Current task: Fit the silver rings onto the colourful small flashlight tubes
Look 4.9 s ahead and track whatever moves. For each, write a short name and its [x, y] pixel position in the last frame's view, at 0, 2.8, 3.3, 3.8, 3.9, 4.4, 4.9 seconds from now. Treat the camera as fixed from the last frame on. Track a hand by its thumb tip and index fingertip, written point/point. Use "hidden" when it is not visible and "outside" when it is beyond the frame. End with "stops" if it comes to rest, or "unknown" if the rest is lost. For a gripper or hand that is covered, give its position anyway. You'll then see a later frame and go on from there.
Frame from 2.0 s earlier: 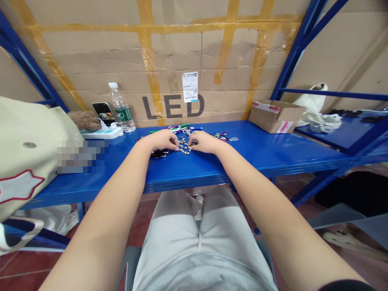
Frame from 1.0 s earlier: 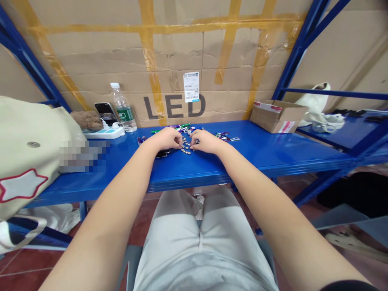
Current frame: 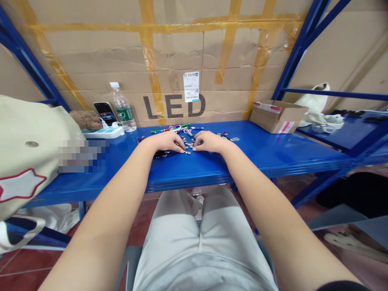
pile of small silver rings: [189, 147] [196, 147] [197, 147] [197, 150] [197, 150] [198, 149] [200, 147]
left hand: [183, 152]/[185, 151] [191, 147]/[194, 146] [193, 146]/[197, 146] [200, 147]/[199, 147] [200, 148]/[200, 148] [197, 149]/[199, 148] [194, 148]/[200, 146]
right hand: [194, 150]/[194, 149] [202, 149]/[200, 149] [203, 149]/[201, 149] [202, 149]/[202, 149] [203, 149]/[202, 150] [206, 151]/[203, 153] [208, 144]/[206, 145]

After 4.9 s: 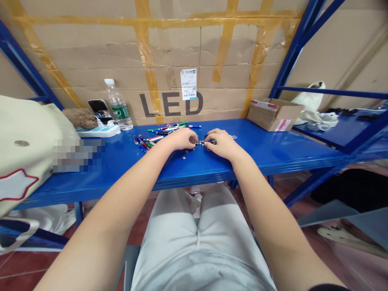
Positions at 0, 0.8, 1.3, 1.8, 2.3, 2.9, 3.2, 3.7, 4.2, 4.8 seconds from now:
left hand: [191, 147]/[197, 144] [193, 144]/[199, 146] [185, 158]/[185, 157] [186, 151]/[186, 154] [190, 148]/[186, 152] [200, 145]/[202, 145] [200, 145]/[201, 146] [193, 147]/[196, 148] [196, 146]/[196, 147] [193, 141]/[196, 142]

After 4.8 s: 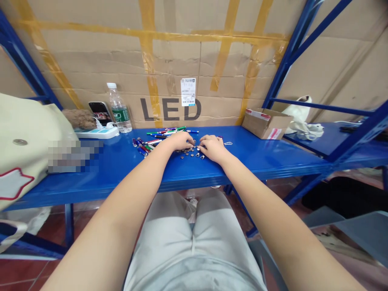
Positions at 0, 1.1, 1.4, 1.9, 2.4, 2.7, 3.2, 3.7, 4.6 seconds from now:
left hand: [191, 146]/[194, 146] [186, 138]/[187, 139] [189, 141]/[190, 143] [182, 144]/[185, 142] [180, 137]/[183, 136] [180, 141]/[181, 142] [182, 145]/[187, 140] [171, 134]/[172, 134] [178, 144]/[182, 141]
right hand: [199, 147]/[198, 150] [195, 148]/[194, 148] [195, 142]/[197, 146] [201, 138]/[201, 141] [202, 139]/[201, 142] [202, 140]/[201, 143] stops

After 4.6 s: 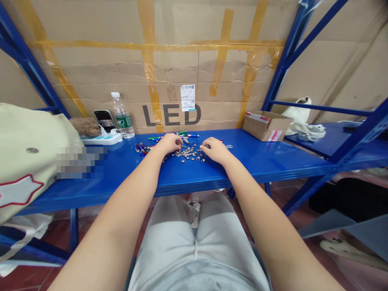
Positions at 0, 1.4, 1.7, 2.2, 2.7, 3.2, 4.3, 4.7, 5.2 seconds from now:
small black flashlight tube: hidden [160, 151] [164, 150] [170, 136] [183, 141] [185, 144] [186, 141] hidden hidden
left hand: [179, 148]/[183, 145] [156, 149]/[164, 148] [160, 153]/[165, 150] [171, 140]/[171, 137] [182, 145]/[184, 142] [185, 148]/[188, 145] [184, 145]/[189, 141] [180, 142]/[183, 145] [183, 144]/[185, 148]
right hand: [201, 145]/[201, 149] [201, 146]/[201, 150] [202, 146]/[201, 150] [197, 148]/[197, 150] [193, 156]/[195, 157] [194, 149]/[194, 149] [196, 147]/[194, 145] [198, 148]/[196, 149] [197, 150]/[195, 151]

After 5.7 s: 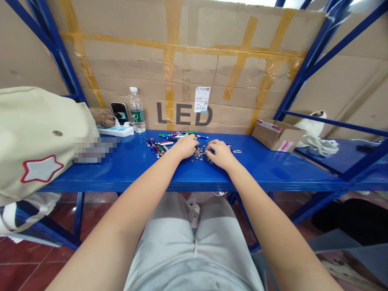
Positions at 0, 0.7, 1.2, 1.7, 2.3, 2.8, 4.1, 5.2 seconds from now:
left hand: [194, 146]/[199, 146] [197, 139]/[200, 134] [197, 141]/[199, 123] [197, 141]/[199, 126] [195, 140]/[197, 128] [196, 139]/[196, 138] [194, 142]/[198, 141] [192, 141]/[191, 139]
right hand: [207, 151]/[205, 152] [206, 148]/[202, 136] [205, 145]/[198, 131] [206, 144]/[202, 129] [198, 146]/[199, 145] [199, 145]/[199, 145] [198, 143]/[195, 139] [201, 156]/[197, 155]

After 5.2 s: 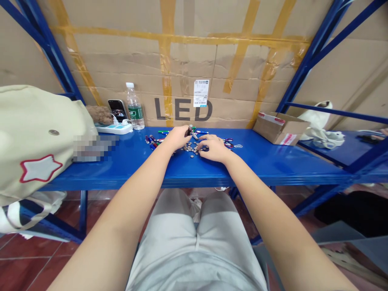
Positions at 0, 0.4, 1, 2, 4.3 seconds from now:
small black flashlight tube: [189, 132] [190, 132] [196, 137] [197, 137] [181, 128]
left hand: [191, 136]/[190, 135] [191, 137]/[190, 137] [196, 142]/[199, 142] [198, 140]/[201, 140] [183, 133]/[180, 134]
right hand: [200, 152]/[197, 151] [201, 156]/[201, 156] [204, 137]/[203, 136] [203, 138]/[202, 133] [181, 148]/[184, 146]

